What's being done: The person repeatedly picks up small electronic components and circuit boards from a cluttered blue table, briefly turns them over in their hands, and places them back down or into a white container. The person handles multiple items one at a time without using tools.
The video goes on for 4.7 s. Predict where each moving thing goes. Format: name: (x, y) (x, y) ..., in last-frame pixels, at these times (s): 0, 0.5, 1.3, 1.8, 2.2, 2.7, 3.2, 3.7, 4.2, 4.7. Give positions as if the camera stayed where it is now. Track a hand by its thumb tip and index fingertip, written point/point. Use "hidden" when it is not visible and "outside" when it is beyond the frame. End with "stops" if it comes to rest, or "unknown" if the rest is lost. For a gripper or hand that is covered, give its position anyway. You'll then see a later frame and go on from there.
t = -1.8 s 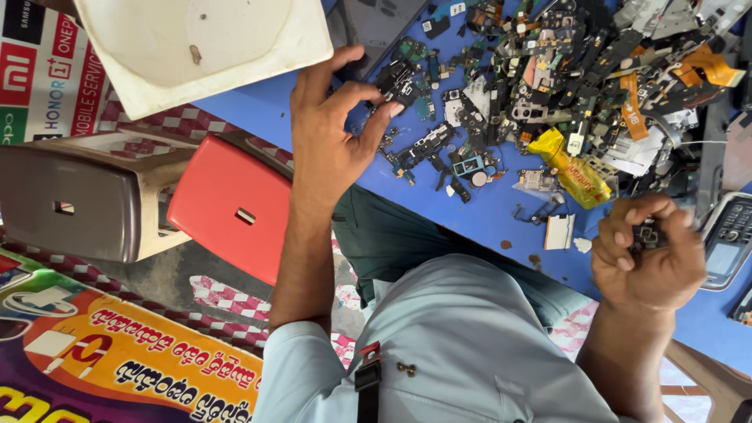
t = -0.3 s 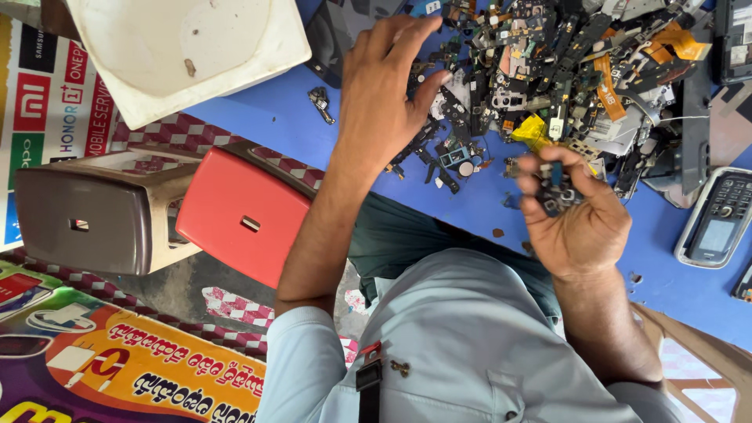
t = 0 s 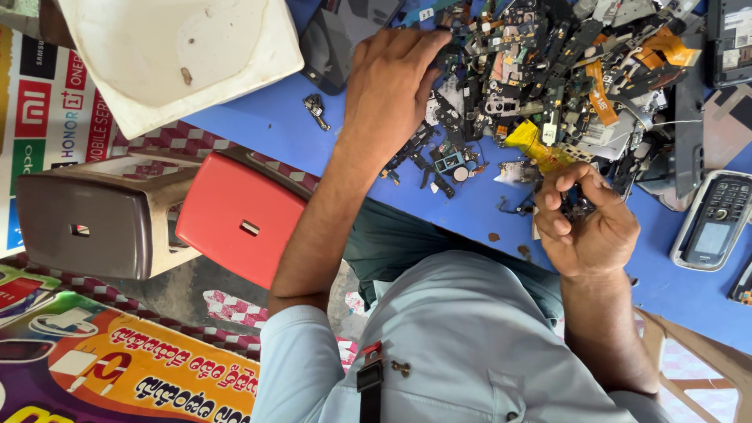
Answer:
bunch of small dark phone components: (573, 203) (574, 209) (558, 199) (581, 204) stops
phone motherboard with copper patch: (512, 51) (512, 51) (512, 51) (529, 49) (499, 16) (489, 65) (489, 65) (485, 96) (493, 97) (401, 71)
left hand: (432, 70)/(447, 31) (430, 64)/(429, 44) (511, 135)/(502, 86) (518, 89)/(527, 16) (476, 35)/outside (462, 94)/(463, 22) (462, 99)/(471, 44) (460, 121)/(461, 72) (471, 140)/(460, 73) (379, 107)/(441, 86)
right hand: (597, 179)/(571, 190) (595, 187)/(567, 197) (599, 164)/(557, 176) (637, 179)/(578, 194) (624, 184)/(577, 195) (619, 185)/(575, 196) (615, 185)/(572, 196) (613, 186)/(571, 195) (615, 186)/(576, 192) (621, 187)/(578, 195)

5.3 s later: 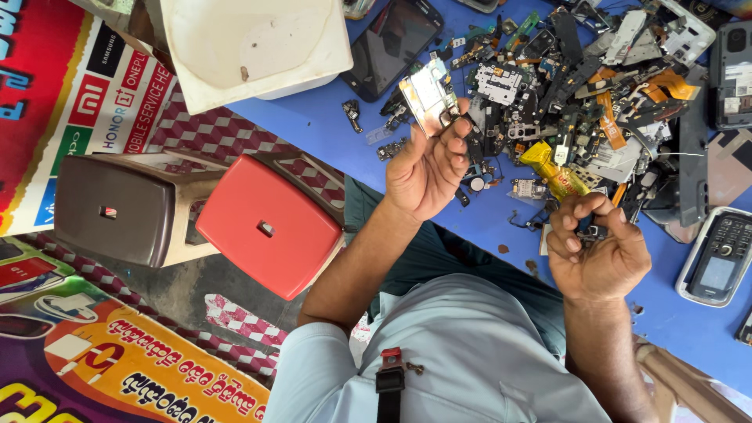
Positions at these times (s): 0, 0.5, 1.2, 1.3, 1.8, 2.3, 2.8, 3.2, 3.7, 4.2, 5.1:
bunch of small dark phone components: (590, 228) (585, 230) (574, 229) stops
phone motherboard with copper patch: (429, 96) (511, 143) (522, 154) (523, 155) (519, 153) (518, 154) (519, 154) (519, 154) (518, 153) (515, 151) (491, 160)
left hand: (416, 130)/(462, 103) (494, 174)/(488, 121) (492, 180)/(501, 129) (492, 181)/(501, 128) (492, 178)/(498, 129) (492, 178)/(498, 130) (492, 178)/(499, 130) (492, 177)/(498, 130) (491, 178)/(495, 130) (493, 181)/(492, 129) (461, 151)/(458, 164)
right hand: (623, 213)/(585, 219) (613, 215)/(579, 219) (588, 222)/(574, 217) stops

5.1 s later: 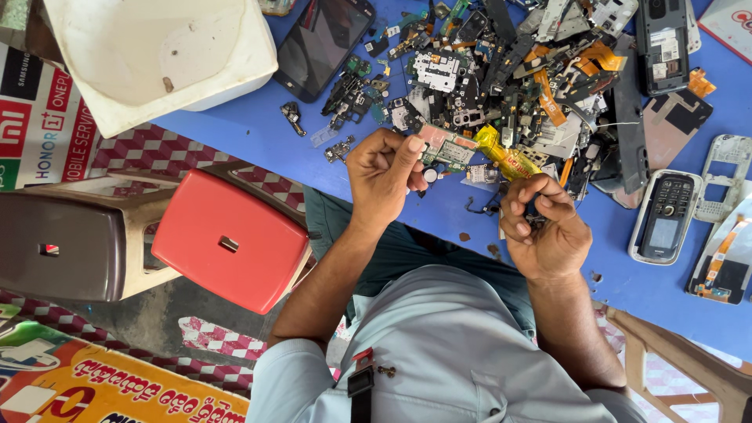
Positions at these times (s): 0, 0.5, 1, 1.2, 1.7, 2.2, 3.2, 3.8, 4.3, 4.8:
phone motherboard with copper patch: (445, 148) (446, 148) (449, 152) (445, 160) (258, 64) (254, 93) stops
black and silver motherboard cover plate: (438, 71) (438, 71) (438, 71) (438, 71) (438, 71) (438, 71) (444, 65) (420, 61) (421, 90) (455, 127)
left hand: (414, 142)/(414, 155) (411, 139)/(413, 156) (415, 139)/(420, 155) (411, 150)/(413, 157) (245, 65)/(226, 68) (272, 113)/(243, 104) (450, 149)/(455, 57) (431, 83)/(416, 65) (414, 97)/(426, 83) (453, 150)/(454, 118)

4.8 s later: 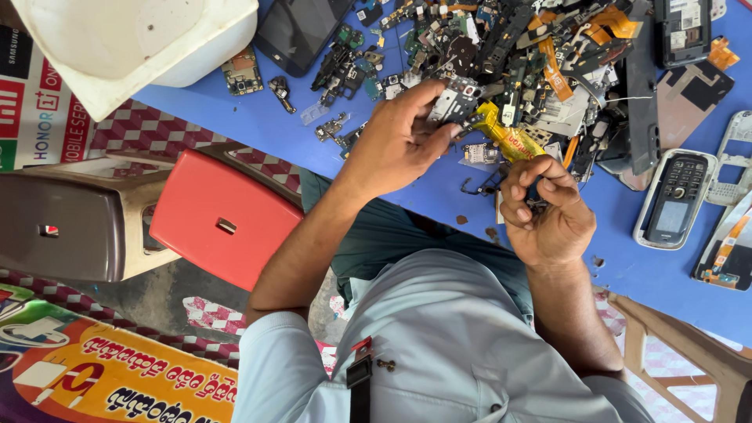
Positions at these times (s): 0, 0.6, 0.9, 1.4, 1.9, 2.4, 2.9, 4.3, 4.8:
bunch of small dark phone components: (535, 196) (536, 195) (533, 201) (533, 192) (534, 192) (538, 191) (539, 193) (542, 196) (554, 192)
black and silver motherboard cover plate: (454, 105) (465, 158) (468, 194) (462, 194) (446, 172) (452, 173) (442, 174) (446, 215) (363, 179)
small dark charging-port board: hidden hidden hidden (500, 159) (504, 160) (508, 157) (502, 173) (502, 184) (390, 151)
left hand: (451, 130)/(453, 95) (442, 143)/(478, 119) (474, 170)/(484, 160) (472, 168)/(485, 149) (492, 174)/(491, 166) (486, 161)/(490, 146) (486, 170)/(496, 161) (465, 201)/(488, 181) (393, 160)/(390, 139)
right hand: (549, 184)/(532, 182) (552, 185)/(533, 187) (541, 182)/(526, 181) (510, 181)/(507, 178) (504, 183)/(503, 180) (515, 178)/(512, 172) (497, 186)/(506, 177) (507, 189)/(510, 175) (527, 183)/(525, 174)

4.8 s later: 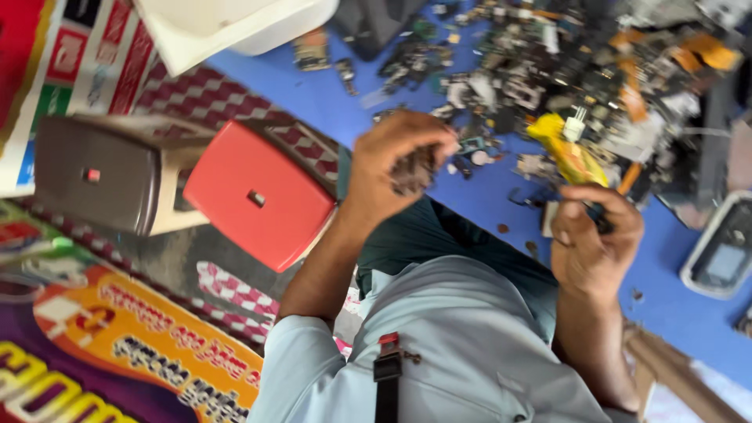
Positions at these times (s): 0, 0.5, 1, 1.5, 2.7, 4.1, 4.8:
bunch of small dark phone components: (597, 217) (592, 211) (582, 219) (588, 215) (613, 216) (607, 230) (603, 230)
black and silver motherboard cover plate: (412, 169) (244, 90) (240, 64) (300, 109) (433, 83) (389, 17) (433, 33)
small dark charging-port board: (451, 143) (264, 53) (271, 42) (279, 50) stops
left hand: (444, 156)/(448, 134) (266, 60)/(258, 56) (267, 46)/(255, 44) (330, 85)/(321, 74) (447, 125)/(465, 33) (387, 31)/outside (488, 72)/(489, 36)
right hand: (569, 204)/(569, 194) (574, 203)/(569, 197) (583, 203)/(571, 194) (637, 198)/(580, 198) (669, 200)/(649, 175) (642, 200)/(611, 227) (659, 206)/(608, 224)

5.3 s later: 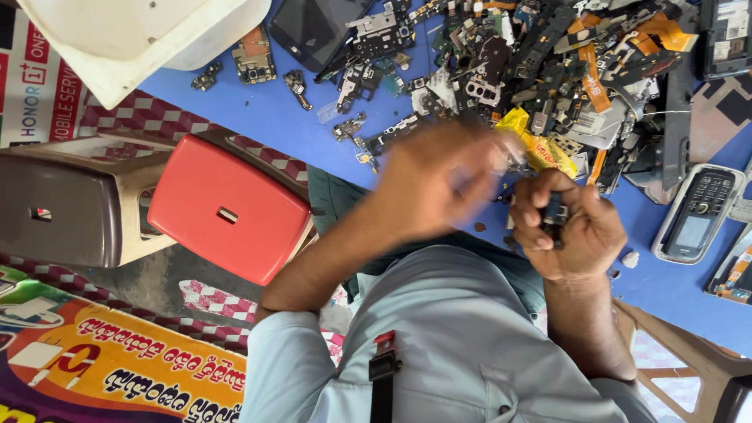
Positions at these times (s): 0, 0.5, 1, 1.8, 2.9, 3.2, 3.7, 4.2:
bunch of small dark phone components: (553, 216) (578, 206) (581, 201) (583, 200) (577, 191) (579, 196) stops
small green circuit board: hidden hidden hidden hidden (218, 90) (206, 69) (217, 68) (211, 80)
left hand: (487, 173)/(502, 144) (449, 96)/(465, 58) (471, 58)/(502, 39) (445, 84)/(446, 34) (215, 96)/(200, 80) (203, 70)/(194, 57) (220, 75)/(204, 63) (397, 49)/(397, 28)
right hand: (600, 185)/(548, 196) (595, 177)/(576, 190) (597, 175)/(576, 188) (599, 175)/(575, 188) (596, 175)/(575, 190) (599, 173)/(574, 191) (596, 174)/(570, 188) (594, 174)/(569, 188)

